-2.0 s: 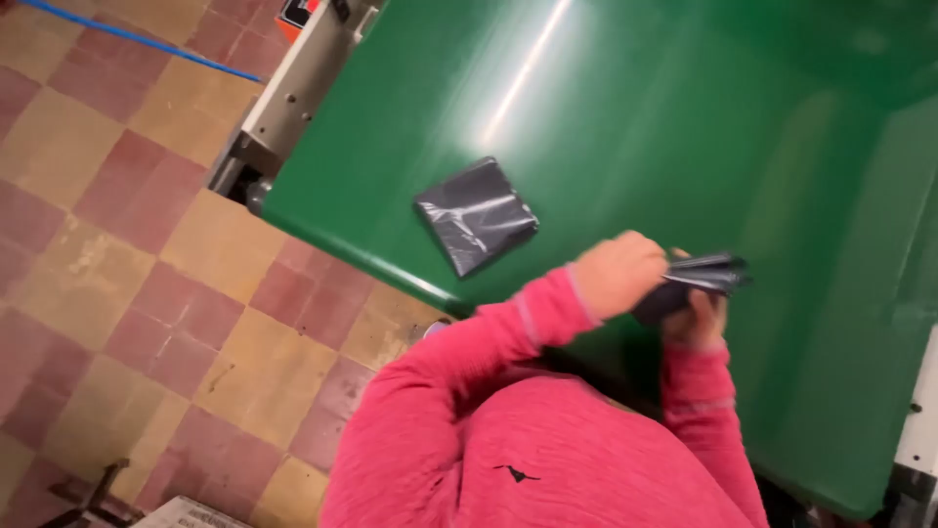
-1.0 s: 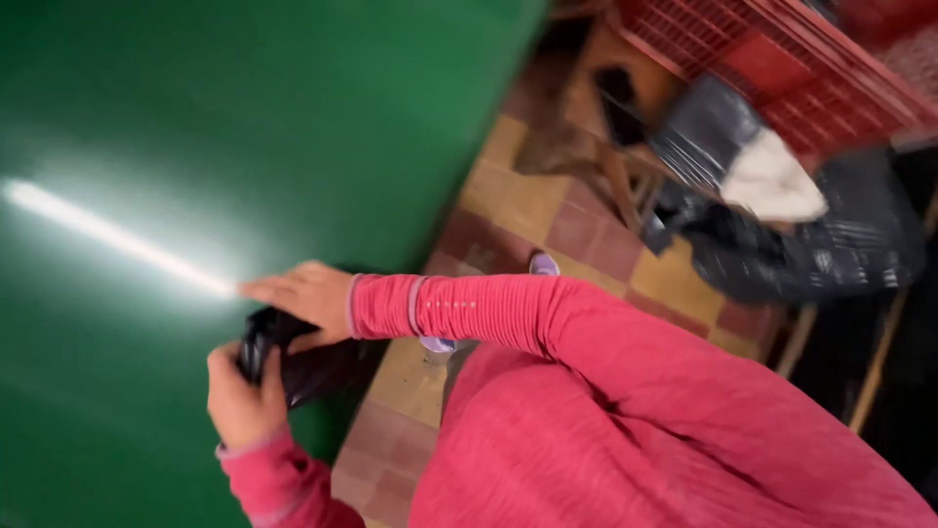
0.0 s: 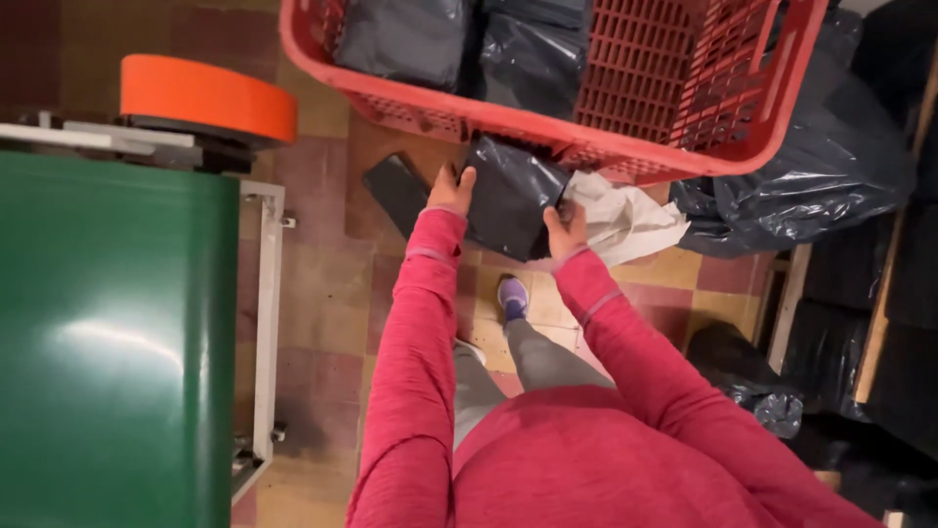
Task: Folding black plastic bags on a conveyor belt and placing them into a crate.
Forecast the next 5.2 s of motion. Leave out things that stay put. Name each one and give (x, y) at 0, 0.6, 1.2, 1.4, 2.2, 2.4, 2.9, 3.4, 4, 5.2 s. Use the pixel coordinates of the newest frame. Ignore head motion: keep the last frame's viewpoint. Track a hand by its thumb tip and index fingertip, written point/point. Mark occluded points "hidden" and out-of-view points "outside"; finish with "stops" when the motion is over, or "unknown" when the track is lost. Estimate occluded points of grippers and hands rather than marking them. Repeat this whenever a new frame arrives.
left hand: (471, 169)/(453, 160) (507, 205)/(467, 183) (393, 320)/(374, 303) (277, 468)/(258, 477) outside outside outside outside outside outside/(140, 527)
right hand: (548, 209)/(558, 199) (534, 229)/(536, 214) (499, 271)/(503, 252) (344, 392)/(320, 378) outside outside outside outside outside (224, 471)/(146, 464)

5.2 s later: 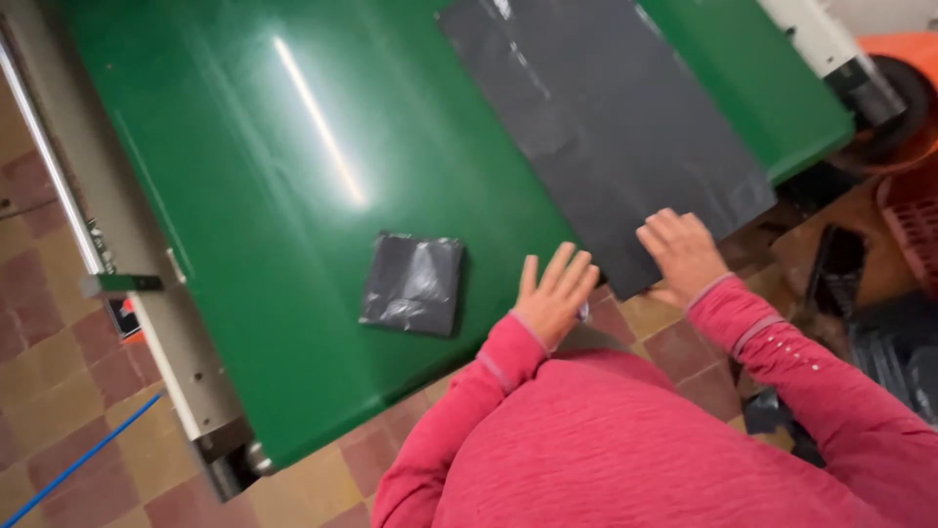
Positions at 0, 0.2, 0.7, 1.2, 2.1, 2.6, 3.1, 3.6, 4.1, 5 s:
black plastic bag: (604, 132) (604, 117) (599, 105) (574, 110) (602, 122) (606, 163) (617, 138) (526, 220) (434, 265) (843, 368)
left hand: (574, 315)/(584, 267) (610, 258)/(630, 229) (514, 103)/(508, 99) (498, 67)/(466, 58) (554, 190)/(556, 175) (575, 141)/(578, 181) (596, 129)/(566, 131) (501, 234)/(477, 233) (409, 257)/(375, 259) (840, 370)/(857, 345)
right hand: (642, 296)/(636, 236) (738, 223)/(727, 167) (657, 22)/(658, 8) (574, 29)/(573, 4) (617, 183)/(597, 155) (608, 238)/(590, 221) (649, 163)/(640, 154) (556, 206)/(550, 170) (462, 256)/(460, 230) (871, 376)/(881, 366)

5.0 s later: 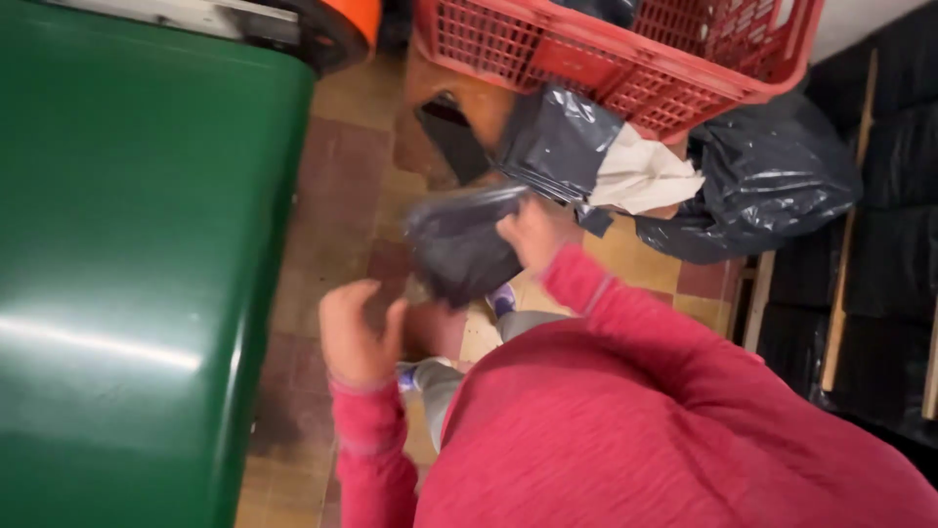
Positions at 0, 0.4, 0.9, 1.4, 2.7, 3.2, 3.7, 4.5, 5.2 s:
stack of folded black bags: hidden hidden (558, 170) (578, 140) hidden hidden hidden hidden hidden
black plastic bag: (469, 242) (565, 153) (567, 161) (595, 176) hidden hidden hidden hidden hidden
left hand: (399, 300)/(374, 284) (538, 153)/(501, 135) (543, 120)/(516, 134) (526, 148)/(524, 112) (602, 75)/(594, 26) outside outside outside outside
right hand: (503, 218)/(504, 203) (589, 160)/(599, 151) (581, 164)/(576, 166) (618, 157)/(625, 121) (618, 57)/(609, 20) (342, 503)/outside outside outside outside

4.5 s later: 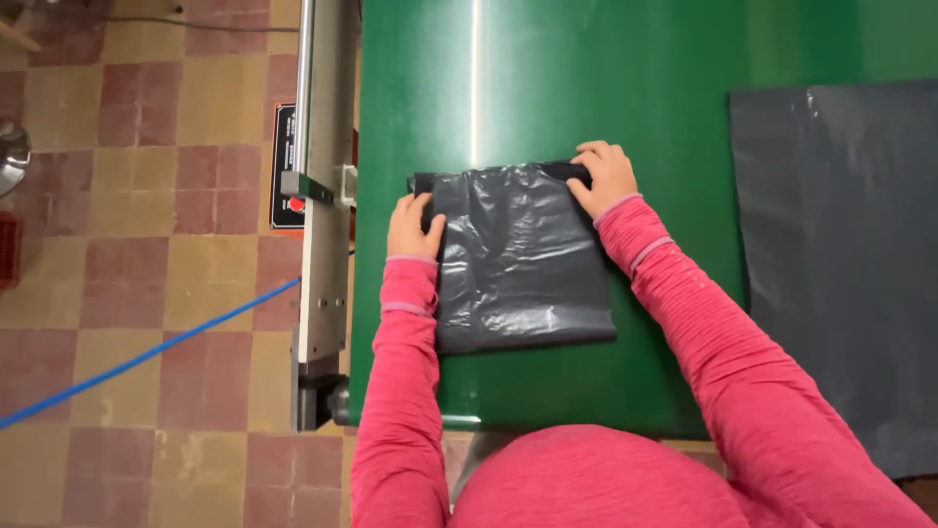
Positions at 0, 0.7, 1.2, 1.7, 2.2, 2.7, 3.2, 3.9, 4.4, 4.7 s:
black plastic bag: (516, 257) (501, 286) (507, 295) (545, 288) (560, 303) (551, 308) stops
black plastic bag: (843, 264) (843, 264) (843, 264) (843, 264) (843, 264) (843, 270) (764, 236) (778, 264) (807, 270) (808, 283)
left hand: (442, 212)/(427, 191) (377, 246)/(433, 238) (441, 348)/(436, 334) (499, 258)/(496, 271) (653, 380)/(658, 344) (822, 434)/(833, 425) (743, 149)/(719, 139) (678, 205)/(715, 211) (769, 322)/(782, 298) (772, 348)/(754, 342)
right hand: (571, 178)/(576, 161) (575, 313)/(570, 306) (552, 356)/(542, 331) (571, 324)/(568, 309) (730, 461)/(760, 420) outside (901, 158)/(913, 146) outside (899, 339)/(901, 308) (805, 362)/(809, 335)

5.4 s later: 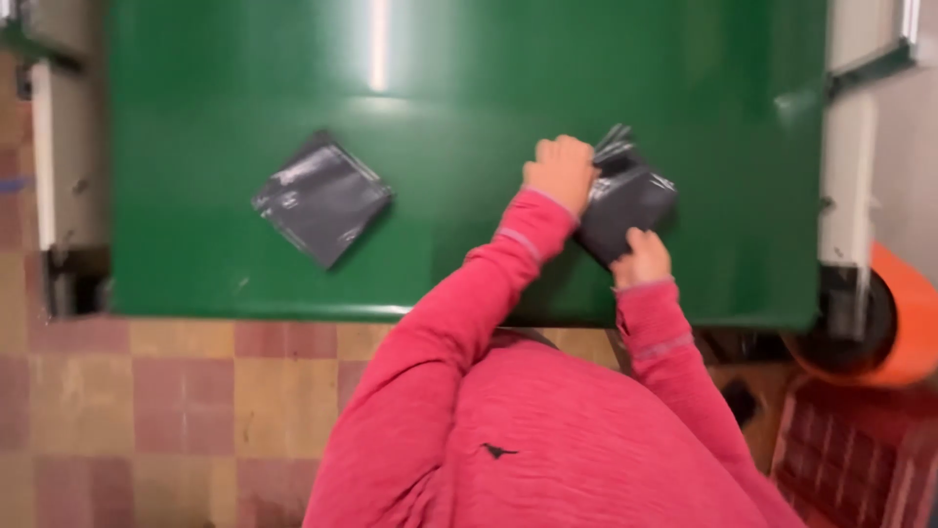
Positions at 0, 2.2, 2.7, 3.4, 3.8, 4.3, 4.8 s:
black plastic bag: hidden (318, 16) (318, 16) (256, 245) (311, 155) (305, 146) (262, 196)
left hand: (600, 172)/(582, 160) (486, 390)/(480, 374) (314, 324)/(277, 290) (197, 375)/(193, 361) (193, 103)/(178, 95) (231, 104)/(197, 75) (149, 163)/(218, 152)

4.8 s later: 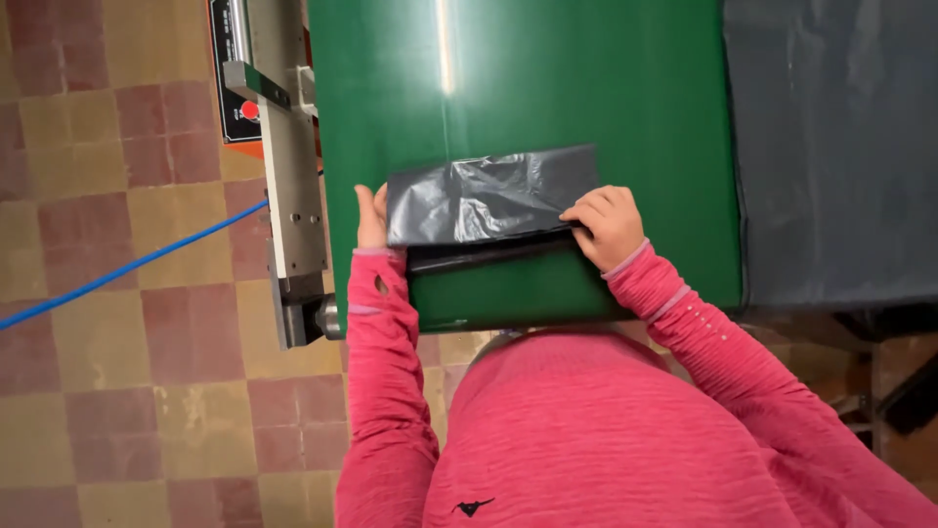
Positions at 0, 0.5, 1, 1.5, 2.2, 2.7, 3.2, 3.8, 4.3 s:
black plastic bag: (491, 205) (515, 218) (555, 211) stops
black plastic bag: (835, 147) (835, 147) (835, 147) (835, 147) (855, 132) (730, 72) (760, 91) (799, 100) (825, 126)
left hand: (360, 186)/(404, 169) (456, 284)/(451, 281) (511, 190)/(493, 199) (721, 317)/(761, 305) (841, 306)/(868, 265) (680, 12)/(673, 21) outside (684, 84)/(697, 84) (786, 197)/(771, 191)
right hand: (575, 224)/(567, 216) (517, 288)/(496, 260) (574, 233)/(568, 221) (728, 328)/(723, 301) outside/(894, 229) outside outside (906, 111)/(909, 102) (794, 209)/(796, 167)

